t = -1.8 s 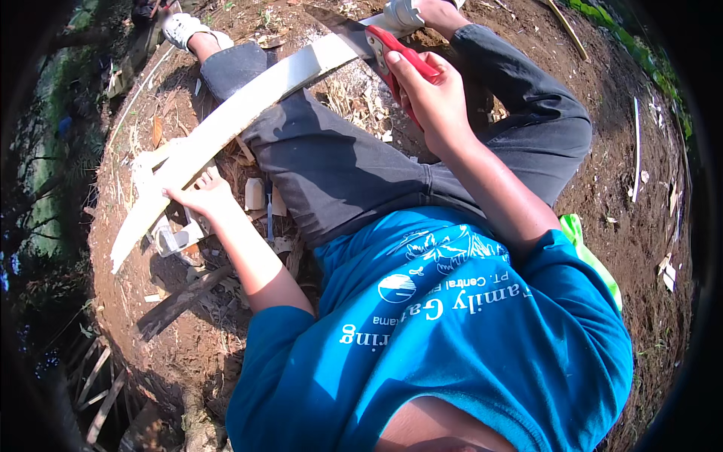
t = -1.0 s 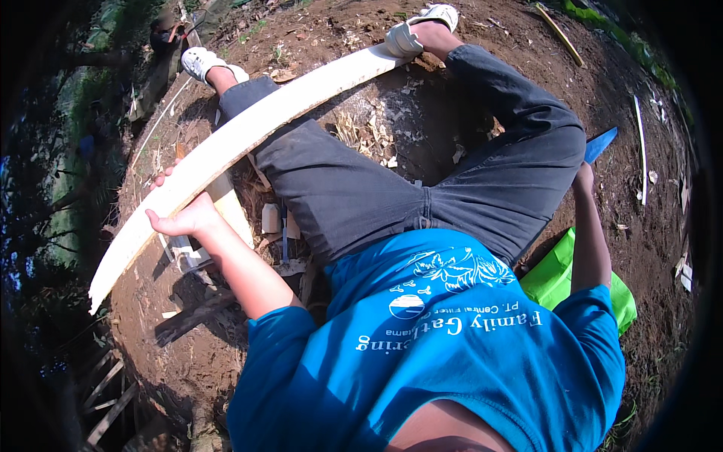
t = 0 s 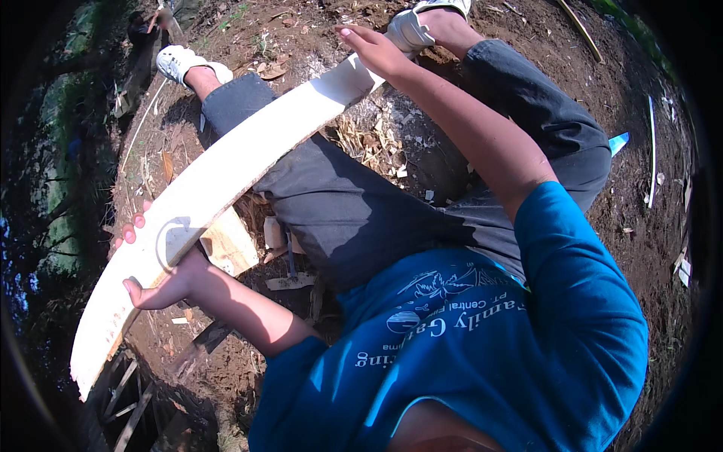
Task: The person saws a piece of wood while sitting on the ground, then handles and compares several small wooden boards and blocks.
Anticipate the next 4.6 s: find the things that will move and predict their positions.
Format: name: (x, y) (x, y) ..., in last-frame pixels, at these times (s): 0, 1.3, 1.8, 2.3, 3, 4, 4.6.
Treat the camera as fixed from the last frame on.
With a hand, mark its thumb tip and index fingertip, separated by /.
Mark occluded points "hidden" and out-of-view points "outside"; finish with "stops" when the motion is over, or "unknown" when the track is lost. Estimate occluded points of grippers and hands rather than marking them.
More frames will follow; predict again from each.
long tapered wooden plank: (201, 194) (158, 33) (615, 109) (661, 258) (624, 258) stops
short rectangular wooden board: (361, 69) (361, 69) (366, 71) (365, 65) (315, 140) (314, 217) (404, 174)
left hand: (127, 283)/(120, 237) outside/(196, 5) (344, 92)/(329, 98) (323, 77)/(317, 73) (238, 142)/(214, 115) (247, 183)/(251, 164) (389, 175)/(383, 154)
right hand: (340, 34)/(336, 31) (296, 125)/(287, 92) (642, 54)/(633, 38) (667, 220)/(663, 222) (619, 178)/(626, 181) (587, 155)/(582, 146) (423, 196)/(415, 144)

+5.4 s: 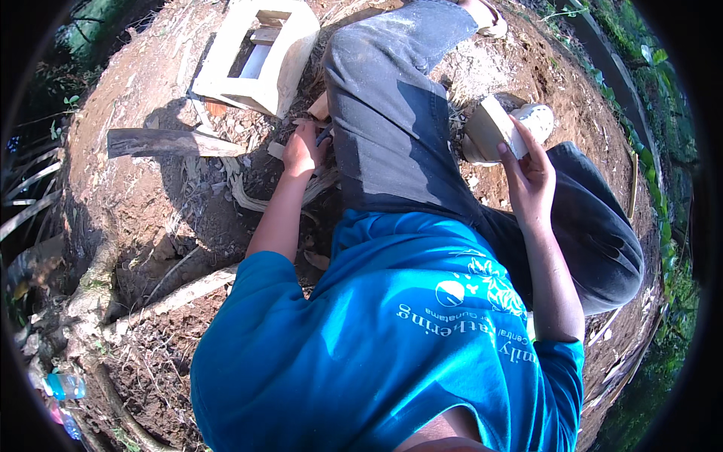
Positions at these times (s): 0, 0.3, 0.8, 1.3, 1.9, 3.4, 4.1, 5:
short rectangular wooden board: (495, 130) (479, 128) (472, 130) (472, 144) (473, 97) (446, 108) (443, 108) (455, 109)
blue-handled metal file: (323, 136) (314, 125) (274, 78) (519, 136) (589, 198) (498, 152) stops
left hand: (326, 138)/(317, 129) (315, 134)/(314, 130) (251, 44)/(236, 34) (532, 89)/(537, 71) (502, 60)/(498, 60) (464, 100)/(451, 88) (461, 100)/(449, 87) (475, 89)/(465, 86)
right hand: (502, 149)/(510, 122) (486, 145)/(496, 116) (482, 148)/(486, 127) (506, 136)/(493, 136) (575, 203)/(591, 181) (504, 163)/(500, 151) (503, 162)/(497, 154) (502, 164)/(498, 156)

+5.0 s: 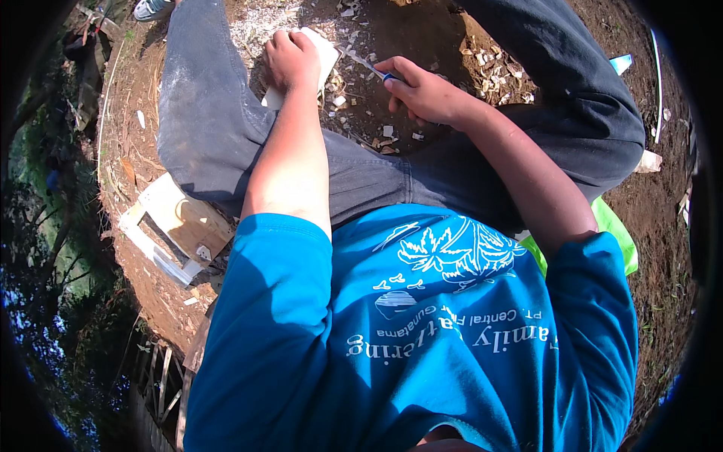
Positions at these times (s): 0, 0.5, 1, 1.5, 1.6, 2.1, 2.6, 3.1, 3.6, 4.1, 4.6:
short rectangular wooden board: (307, 66) (323, 67) (331, 65) (333, 59) (330, 62) (328, 59) (324, 60) (326, 60) (326, 49) (308, 32) outside
blue-handled metal file: (378, 73) (380, 88) (379, 89) (381, 92) (379, 93) (375, 86) (379, 83) (380, 77) (480, 45) (496, 67) (488, 57)
left hand: (296, 34)/(289, 39) (310, 42)/(301, 43) (314, 38)/(305, 40) (313, 36)/(304, 36) (310, 39)/(300, 40) (309, 37)/(300, 39) (306, 37)/(297, 40) (308, 37)/(299, 38) (348, 70)/(310, 29) (331, 54)/(287, 16) outside
right hand: (387, 81)/(380, 71) (388, 102)/(388, 89) (387, 109)/(390, 95) (385, 108)/(388, 89) (385, 105)/(388, 90) (381, 101)/(383, 89) (380, 95)/(382, 83) (381, 89)/(382, 75) (446, 42)/(446, 18) (432, 33)/(433, 11) (423, 29)/(422, 14)

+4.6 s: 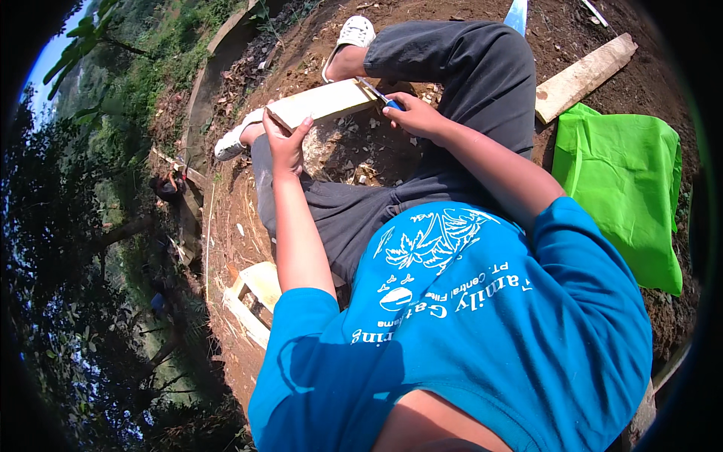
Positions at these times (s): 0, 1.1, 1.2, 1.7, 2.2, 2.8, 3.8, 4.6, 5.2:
short rectangular wooden board: (322, 104) (297, 132) (305, 122) (331, 140) (311, 159) (335, 120) (340, 123) (320, 152) (313, 149)
blue-handled metal file: (384, 99) (373, 136) stops
left hand: (309, 120)/(276, 101) (267, 181)/(260, 168) (272, 181)/(264, 166) (320, 191)/(307, 168) (292, 187)/(305, 176) (308, 179)/(314, 161) (317, 184)/(319, 159) (317, 173)/(310, 161) (311, 151)/(296, 156)
right hand: (384, 111)/(384, 102) (346, 125)/(354, 118) (322, 122)/(332, 123) (341, 137)/(344, 143) (339, 141)/(345, 145) (343, 124)/(343, 121) (333, 118)/(331, 129) (371, 81)/(357, 79) (530, 58)/(528, 62)

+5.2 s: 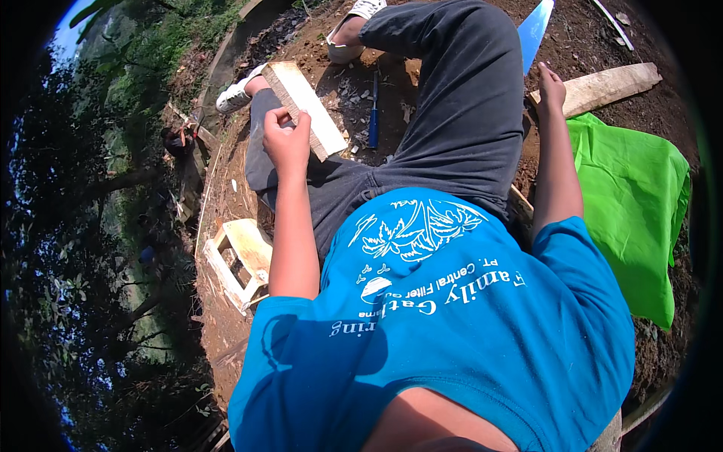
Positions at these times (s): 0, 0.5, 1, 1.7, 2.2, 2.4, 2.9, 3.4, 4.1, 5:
long tapered wooden plank: (599, 88) (599, 88) (598, 85) (574, 46) (335, 51) (298, 87) (292, 101) (293, 99) (321, 94) (316, 69)
short rectangular wooden board: (305, 110) (346, 128) (356, 128) (350, 127) (336, 127) (336, 126) (338, 129) (345, 123) (354, 115) (311, 119)
left hand: (303, 111)/(289, 114) (352, 130)/(339, 126) (365, 131)/(346, 123) (353, 127)/(342, 114) (336, 122)/(327, 118) (337, 121)/(327, 116) (330, 122)/(330, 115) (327, 114)/(329, 115) (360, 122)/(332, 121) (310, 127)/(302, 120)
right hand: (540, 61)/(538, 66) (550, 82)/(557, 88) (563, 87)/(601, 112) (594, 29)/(589, 31) (369, 43)/(378, 17) (337, 102)/(342, 79) (337, 135)/(339, 110) (339, 134)/(339, 109) (364, 118)/(357, 90) (336, 54)/(357, 69)

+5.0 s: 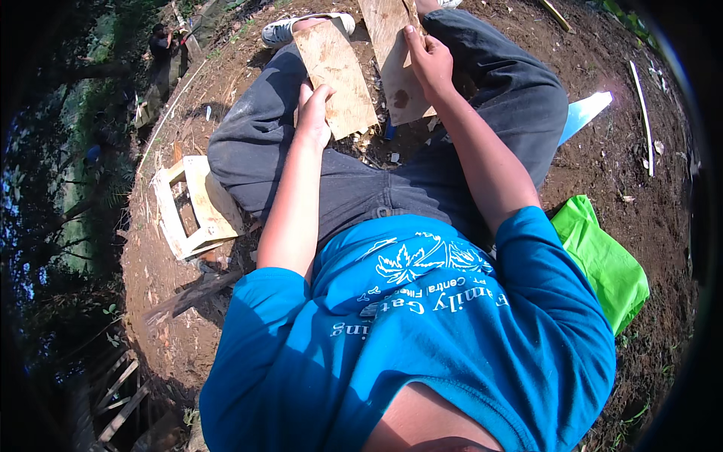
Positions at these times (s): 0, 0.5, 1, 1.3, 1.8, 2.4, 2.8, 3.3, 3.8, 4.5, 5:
long tapered wooden plank: (394, 40) (388, 39) (385, 40) (384, 39) (382, 41) (380, 40) (381, 43) (384, 48) (379, 48) (340, 55) (309, 106)
short rectangular wooden board: (336, 79) (345, 81) (342, 81) (343, 82) (345, 83) (342, 86) (344, 86) (341, 83) (334, 84) (277, 99) (245, 146)
left hand: (332, 88)/(325, 76) (349, 82)/(335, 70) (348, 83)/(334, 74) (348, 85)/(331, 75) (347, 86)/(333, 74) (350, 90)/(333, 77) (350, 88)/(337, 76) (344, 86)/(335, 76) (335, 86)/(329, 76) (296, 100)/(284, 84) (263, 151)/(258, 134)
right hand: (405, 29)/(413, 55) (401, 36)/(402, 58) (397, 37)/(399, 57) (396, 38)/(397, 57) (393, 39)/(395, 56) (394, 39)/(397, 60) (394, 41)/(400, 64) (393, 47)/(394, 63) (382, 49)/(386, 59) (340, 82)/(346, 82) (295, 146)/(298, 136)

